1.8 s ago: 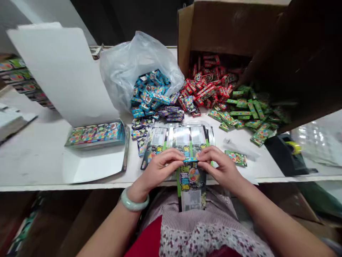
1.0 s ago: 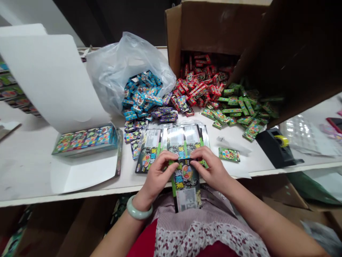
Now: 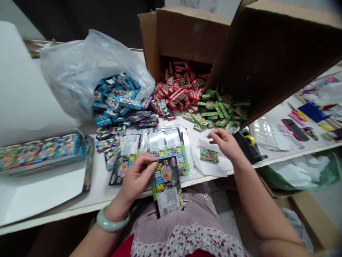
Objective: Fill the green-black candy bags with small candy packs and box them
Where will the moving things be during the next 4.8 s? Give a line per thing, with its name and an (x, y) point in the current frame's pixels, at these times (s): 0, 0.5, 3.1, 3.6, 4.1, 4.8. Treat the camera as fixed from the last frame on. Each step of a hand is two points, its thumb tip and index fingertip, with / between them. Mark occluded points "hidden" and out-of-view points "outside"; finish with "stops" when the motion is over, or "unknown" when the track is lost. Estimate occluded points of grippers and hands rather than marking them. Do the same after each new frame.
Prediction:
green-black candy bag: (167, 187) (162, 191) hidden hidden hidden (50, 147)
white sticker sheet: (267, 134) (267, 134) (267, 134) (263, 126) (277, 127) (184, 171)
right hand: (209, 134)/(209, 137) (160, 161)/(165, 163) (283, 159)/(285, 158) (262, 130)/(264, 128) (279, 139)/(274, 138) (197, 145)/(196, 143)

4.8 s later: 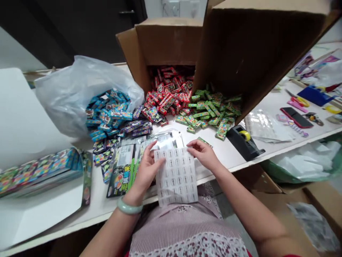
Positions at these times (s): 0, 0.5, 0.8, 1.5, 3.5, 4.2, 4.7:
white sticker sheet: (176, 176) (176, 180) (175, 182) (177, 182) (180, 181) (177, 190) (178, 190)
left hand: (166, 157)/(161, 145) (172, 158)/(172, 152) (179, 159)/(180, 162) (179, 160)/(176, 165) (182, 163)/(178, 168) (171, 169)/(171, 170) (171, 171)/(170, 173)
right hand: (187, 149)/(187, 147) (185, 156)/(187, 157) (187, 159)/(188, 159) (189, 159)/(187, 160) (183, 161)/(183, 158) (179, 168)/(178, 167) (181, 169)/(178, 169)

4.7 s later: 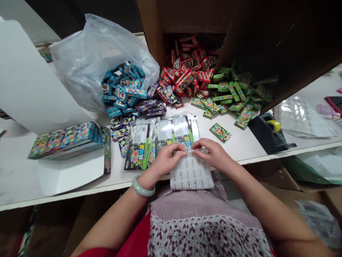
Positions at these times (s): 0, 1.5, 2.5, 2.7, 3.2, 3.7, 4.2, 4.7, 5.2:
white sticker sheet: (191, 171) (191, 167) (194, 169) (195, 169) (194, 171) (193, 166) (207, 153) (223, 153) (223, 153)
green candy pack: (220, 132) (220, 132) (220, 132) (220, 132) (220, 132) (220, 132) (226, 126) (218, 147) (219, 147)
left hand: (186, 153)/(185, 155) (179, 151)/(179, 151) (179, 152)/(178, 154) (178, 153)/(178, 155) (178, 152)/(178, 155) (182, 143)/(180, 148) (192, 127)/(188, 128) (199, 122)/(198, 119) (170, 157)/(166, 143)
right hand: (196, 152)/(193, 152) (192, 150)/(189, 151) (183, 151)/(182, 152) (183, 152)/(182, 153) (183, 152)/(181, 154) (186, 147)/(182, 143) (229, 133)/(231, 125) (228, 153)/(221, 145) (166, 135)/(163, 123)

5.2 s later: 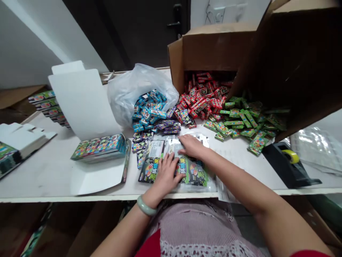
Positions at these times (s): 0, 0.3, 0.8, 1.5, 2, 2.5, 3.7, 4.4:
green-black candy bag: (178, 158) (175, 160) (173, 162) (170, 194) (168, 195) (180, 238) (181, 251) (165, 228)
left hand: (182, 174)/(179, 160) (180, 174)/(176, 157) (168, 158)/(172, 153) (165, 172)/(169, 168) (170, 202)/(172, 189) (167, 189)/(165, 166) (167, 185)/(167, 170) (169, 180)/(169, 184)
right hand: (180, 152)/(178, 141) (177, 146)/(177, 141) (182, 155)/(182, 153) (178, 185)/(180, 168) (177, 197)/(188, 190) (184, 216)/(190, 200) (195, 184)/(193, 173) (184, 179)/(189, 182)

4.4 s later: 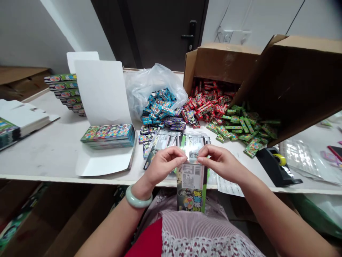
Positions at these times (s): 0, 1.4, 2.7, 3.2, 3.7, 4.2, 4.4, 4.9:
green-black candy bag: (191, 184) (195, 170) (192, 168) (192, 169) (175, 152) (178, 143) (179, 140) (184, 141)
left hand: (186, 159)/(185, 163) (188, 150)/(187, 151) (189, 150)/(190, 150) (191, 152)/(190, 148) (163, 133)/(160, 132) (163, 139)/(159, 136) (172, 146)/(169, 136) (184, 150)/(185, 129)
right hand: (198, 159)/(201, 163) (243, 151)/(239, 150) (194, 147)/(194, 149) (191, 150)/(192, 148) (223, 130)/(224, 129) (222, 132)/(223, 130) (222, 133)/(223, 131) (220, 131)/(225, 122)

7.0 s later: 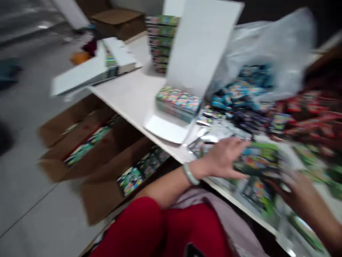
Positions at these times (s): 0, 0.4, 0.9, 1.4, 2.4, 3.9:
green-black candy bag: (254, 160) (245, 153) (263, 168) (250, 157) (248, 148) (234, 143)
red candy pack: hidden (287, 164) (301, 183) (290, 164) hidden hidden
purple candy pack: (279, 123) (279, 123) (279, 123) (279, 123) (307, 148) hidden
left hand: (248, 179)/(249, 143) (236, 165)/(252, 138) (244, 176)/(272, 151) (242, 169)/(263, 144) (240, 159)/(260, 133) (227, 156)/(241, 129)

